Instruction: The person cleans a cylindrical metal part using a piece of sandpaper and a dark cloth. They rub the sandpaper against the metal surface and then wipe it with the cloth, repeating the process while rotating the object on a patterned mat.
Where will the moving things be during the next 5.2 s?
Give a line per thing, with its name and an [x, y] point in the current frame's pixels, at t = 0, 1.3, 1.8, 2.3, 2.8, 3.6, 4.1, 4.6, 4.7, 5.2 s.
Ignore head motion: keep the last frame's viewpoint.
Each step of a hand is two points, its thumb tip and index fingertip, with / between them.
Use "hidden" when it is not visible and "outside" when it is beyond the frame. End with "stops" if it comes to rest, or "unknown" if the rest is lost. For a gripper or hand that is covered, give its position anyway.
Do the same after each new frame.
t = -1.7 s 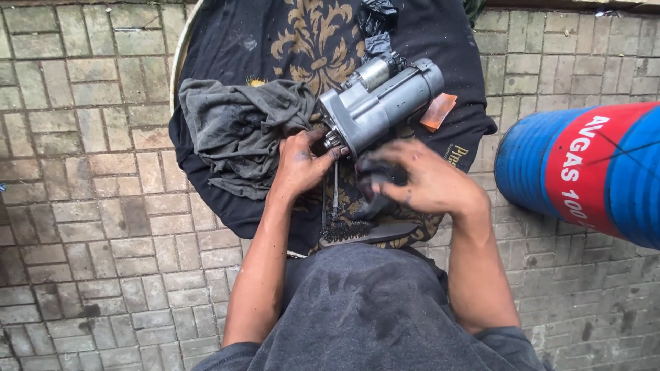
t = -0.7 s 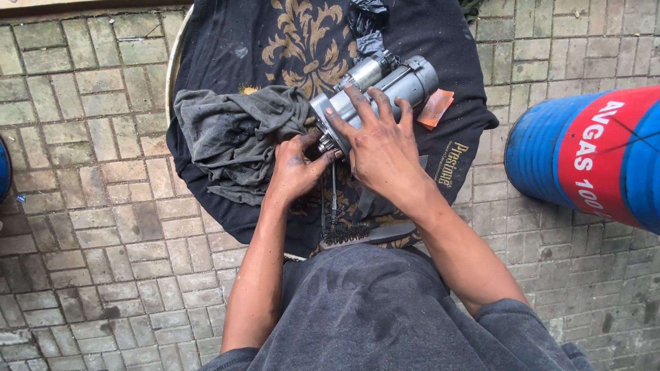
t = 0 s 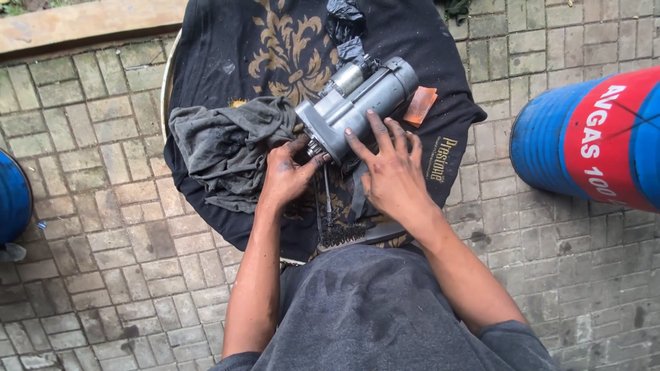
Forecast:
left hand: [326, 161]/[316, 148] [325, 158]/[315, 150] [328, 159]/[315, 152] [348, 191]/[339, 184] [380, 215]/[370, 204] [311, 248]/[305, 222] [292, 284]/[280, 256] [297, 285]/[290, 259] [298, 284]/[289, 260] [278, 254]/[266, 241]
right hand: [374, 176]/[349, 138] [386, 174]/[365, 135] [410, 172]/[401, 141] [427, 173]/[430, 150] [453, 226]/[453, 205] [411, 308]/[412, 289] [369, 265]/[374, 252] [446, 212]/[433, 205] [444, 204]/[436, 201] [455, 222]/[473, 209]

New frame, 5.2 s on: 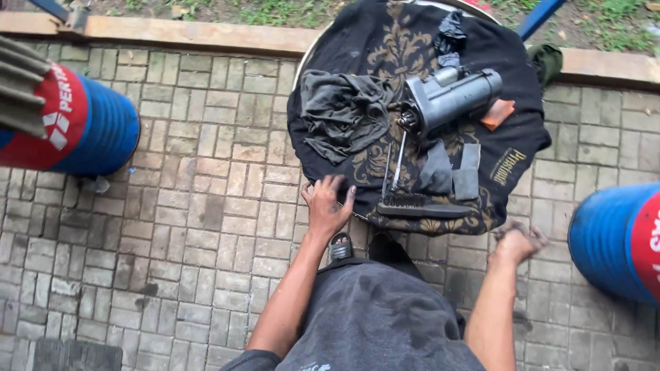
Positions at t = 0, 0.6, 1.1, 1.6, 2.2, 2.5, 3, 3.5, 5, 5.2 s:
black cloth with gold pattern: [415, 113] [419, 115] [413, 114] [412, 114] [422, 109] [423, 106] [429, 86] [435, 77] [410, 74] [411, 73]
left hand: [355, 189]/[346, 179] [322, 132]/[301, 110] [298, 132]/[293, 134] [307, 137]/[285, 135] [307, 133]/[303, 142] [318, 115]/[300, 107] [424, 89]/[416, 74] [459, 140]/[460, 131] [424, 74]/[425, 52] [426, 78]/[418, 53]
right hand: [513, 237]/[535, 229] [525, 152]/[541, 148] [541, 146]/[536, 158] [540, 145]/[541, 143] [544, 149]/[540, 153] [523, 157]/[542, 160] [505, 140]/[510, 118] [512, 157]/[524, 127] [430, 94]/[420, 72] [439, 137]/[435, 110]

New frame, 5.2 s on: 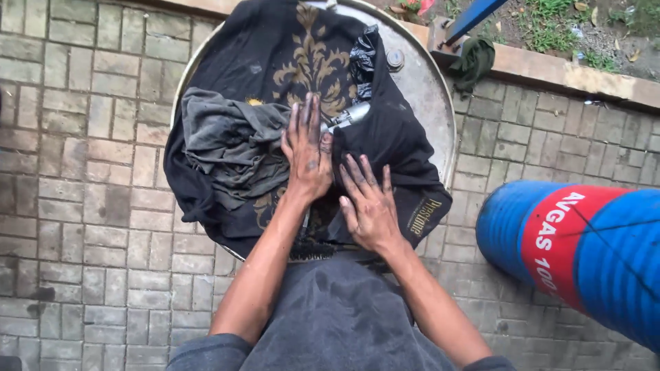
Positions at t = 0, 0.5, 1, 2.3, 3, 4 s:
silver starter motor: [349, 120] [349, 120] [350, 136] [352, 139] [348, 139] [356, 138]
left hand: [327, 132]/[319, 98] [326, 129]/[322, 101] [330, 132]/[330, 106] [331, 131]/[334, 109] stops
right hand: [342, 199]/[339, 166] [337, 202]/[333, 158] [373, 173]/[376, 134] [383, 152]/[387, 129] [358, 155]/[367, 146] [400, 178]/[387, 177]

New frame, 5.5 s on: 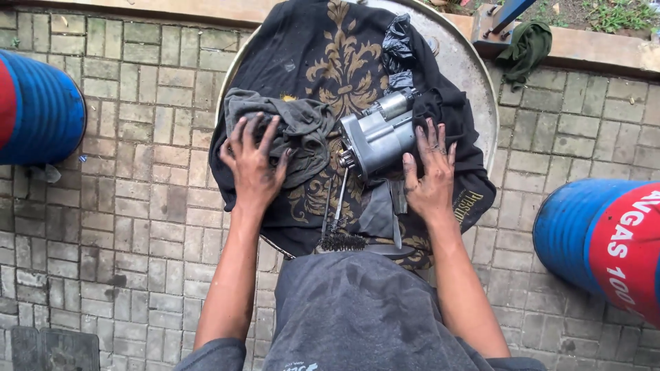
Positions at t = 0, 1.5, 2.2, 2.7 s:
small dark grey cloth: [377, 211] [307, 190] [341, 167] [346, 163]
left hand: [288, 152]/[278, 119] [285, 192]/[289, 190] [356, 172]/[347, 150] [357, 168]/[354, 140]
right hand: [405, 156]/[417, 127] [405, 162]/[416, 131] [405, 159]/[415, 131] [461, 157]/[456, 136]

